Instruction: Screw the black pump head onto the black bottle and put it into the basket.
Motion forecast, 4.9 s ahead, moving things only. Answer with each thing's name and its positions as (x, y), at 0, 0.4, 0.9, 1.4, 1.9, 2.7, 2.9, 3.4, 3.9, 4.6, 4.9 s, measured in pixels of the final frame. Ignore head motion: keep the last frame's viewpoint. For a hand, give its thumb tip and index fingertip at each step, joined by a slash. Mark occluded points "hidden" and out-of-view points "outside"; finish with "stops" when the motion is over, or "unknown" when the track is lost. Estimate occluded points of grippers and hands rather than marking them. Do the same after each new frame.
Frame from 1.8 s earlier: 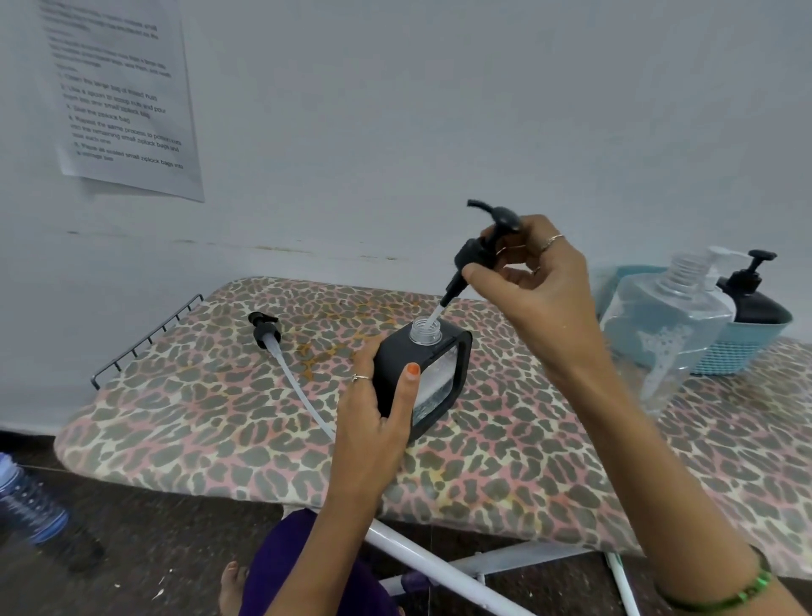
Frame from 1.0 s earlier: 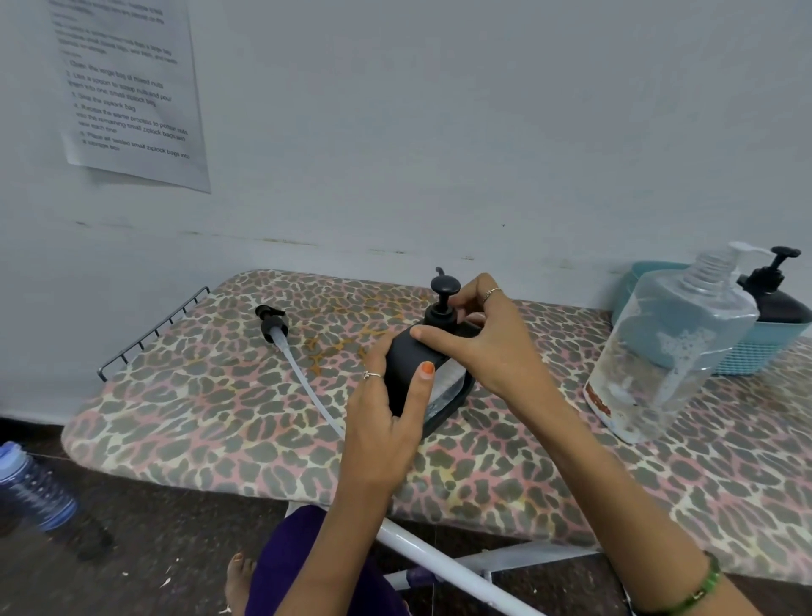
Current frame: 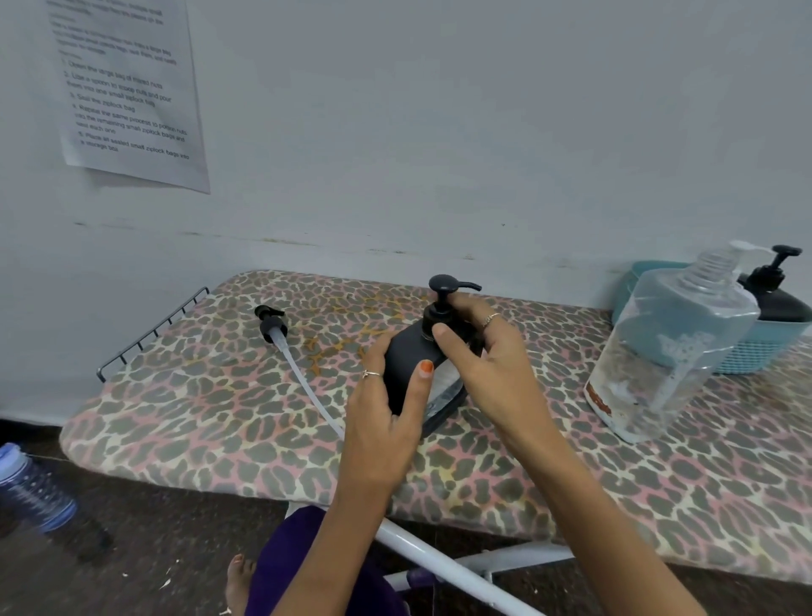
black square bottle with clear window: (429, 373) (436, 370) (432, 378) (431, 378) (431, 379) (429, 380) (432, 379) (445, 380) (598, 191) (733, 232) (706, 268)
black pump head with rounded top: (441, 300) (448, 298) (444, 306) (443, 307) (446, 304) (442, 306) (443, 307) (468, 317) (652, 90) (775, 175) (726, 216)
left hand: (426, 367)/(402, 328) (431, 361)/(409, 327) (429, 365)/(407, 332) (429, 365)/(409, 334) (433, 369)/(402, 324) (430, 363)/(394, 332) (431, 364)/(402, 331) (414, 362)/(410, 337) (447, 380)/(434, 349) (460, 405)/(444, 388) (462, 404)/(447, 389)
right hand: (434, 325)/(432, 291) (433, 325)/(444, 303) (443, 330)/(440, 291) (438, 324)/(437, 283) (419, 321)/(454, 314) (422, 323)/(439, 314) (413, 332)/(427, 311) (463, 368)/(459, 316) (600, 190)/(612, 129) (723, 226)/(755, 227) (686, 258)/(719, 258)

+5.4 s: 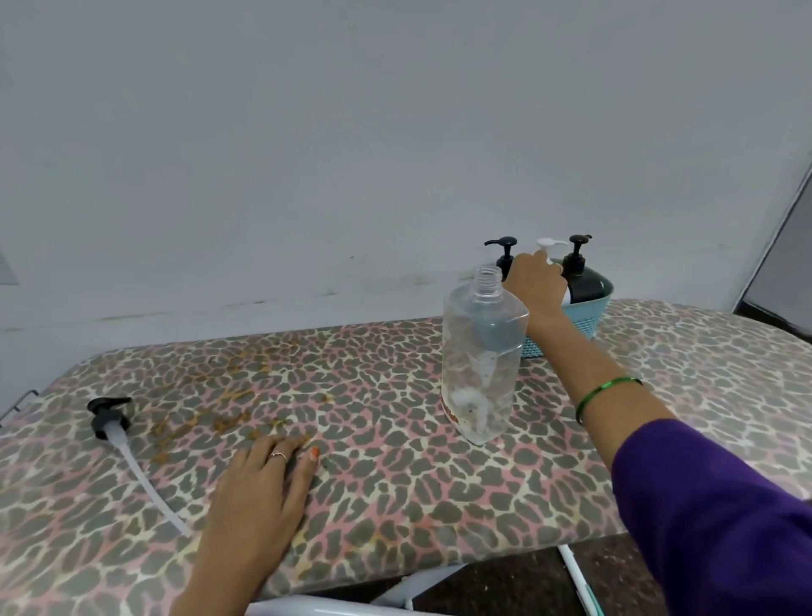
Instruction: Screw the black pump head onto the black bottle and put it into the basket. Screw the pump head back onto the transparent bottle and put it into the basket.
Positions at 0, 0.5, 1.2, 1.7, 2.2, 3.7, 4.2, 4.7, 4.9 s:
large transparent bottle: (483, 359) (483, 359) (483, 359) (483, 359) (483, 359) (483, 359) (483, 359) (431, 364) (365, 392)
black pump head with long tube: (109, 417) (109, 417) (109, 417) (109, 417) (132, 409) (734, 3) (597, 79) (517, 95) (430, 131)
left hand: (310, 456)/(303, 444) (307, 454)/(305, 445) (306, 456)/(303, 445) (291, 461)/(296, 463) (278, 468)/(272, 488) (300, 463)/(299, 444) (518, 400)/(423, 296) (468, 379)/(397, 292) (399, 413)/(328, 317)
right hand: (514, 276)/(525, 270) (510, 271)/(525, 276) (494, 352)/(542, 322) (119, 441)/(121, 412) (108, 434)/(109, 415) (670, 43)/outside (557, 118)/(580, 79) (481, 137)/(499, 98) (398, 174)/(414, 134)

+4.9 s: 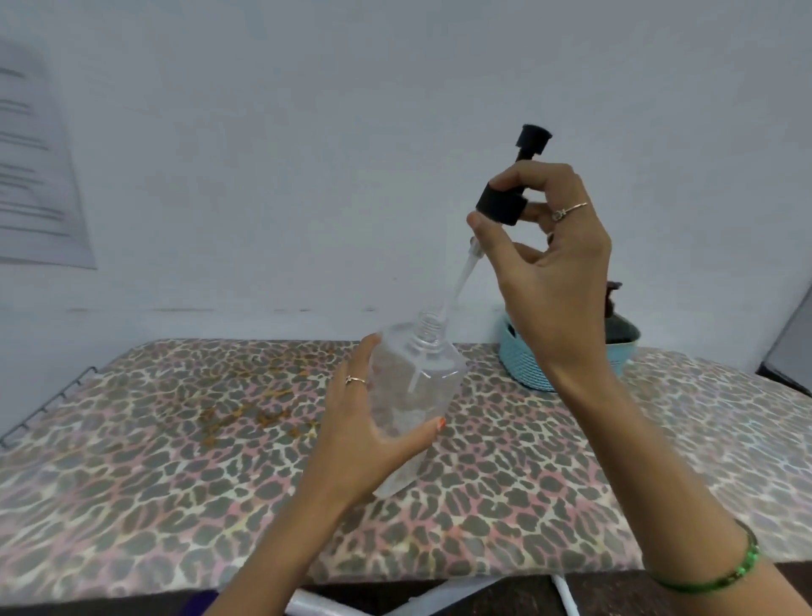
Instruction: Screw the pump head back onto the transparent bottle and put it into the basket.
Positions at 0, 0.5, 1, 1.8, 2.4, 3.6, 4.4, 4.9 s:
large transparent bottle: (412, 400) (340, 417) (343, 415) (346, 411) (351, 411) stops
black pump head with long tube: (513, 184) (332, 291) (320, 305) (328, 307) (348, 304) (328, 306) stops
left hand: (447, 421)/(388, 328) (361, 436)/(284, 347) (369, 467)/(277, 379) (369, 468)/(273, 383) (372, 467)/(282, 377) stops
right hand: (481, 215)/(501, 186) (312, 320)/(312, 296) (316, 337)/(302, 315) (312, 333)/(297, 316) (339, 336)/(356, 306) (316, 327)/(325, 286) (318, 335)/(309, 300) (316, 327)/(323, 293)

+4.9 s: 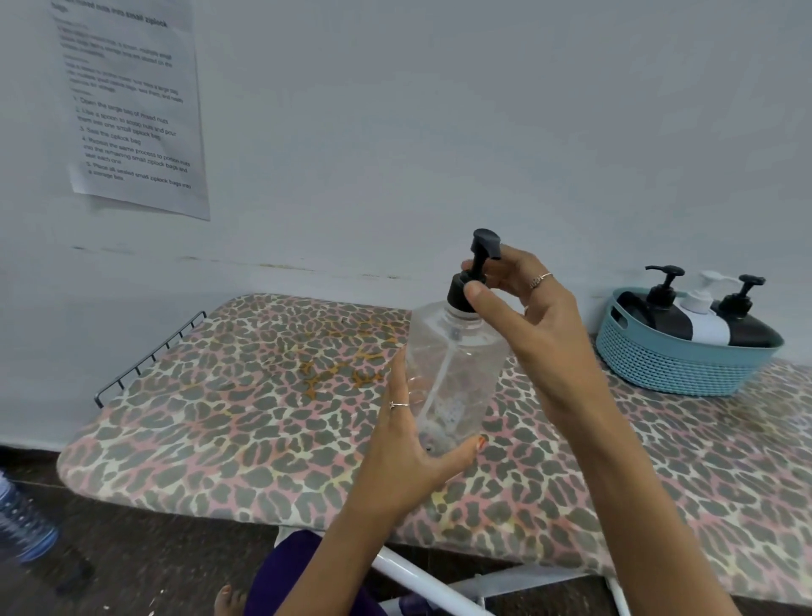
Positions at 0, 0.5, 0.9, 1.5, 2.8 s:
right hand: (465, 287)/(466, 254) (436, 294)/(474, 276) (457, 301)/(455, 269) (464, 308)/(451, 265) (426, 347)/(482, 277)

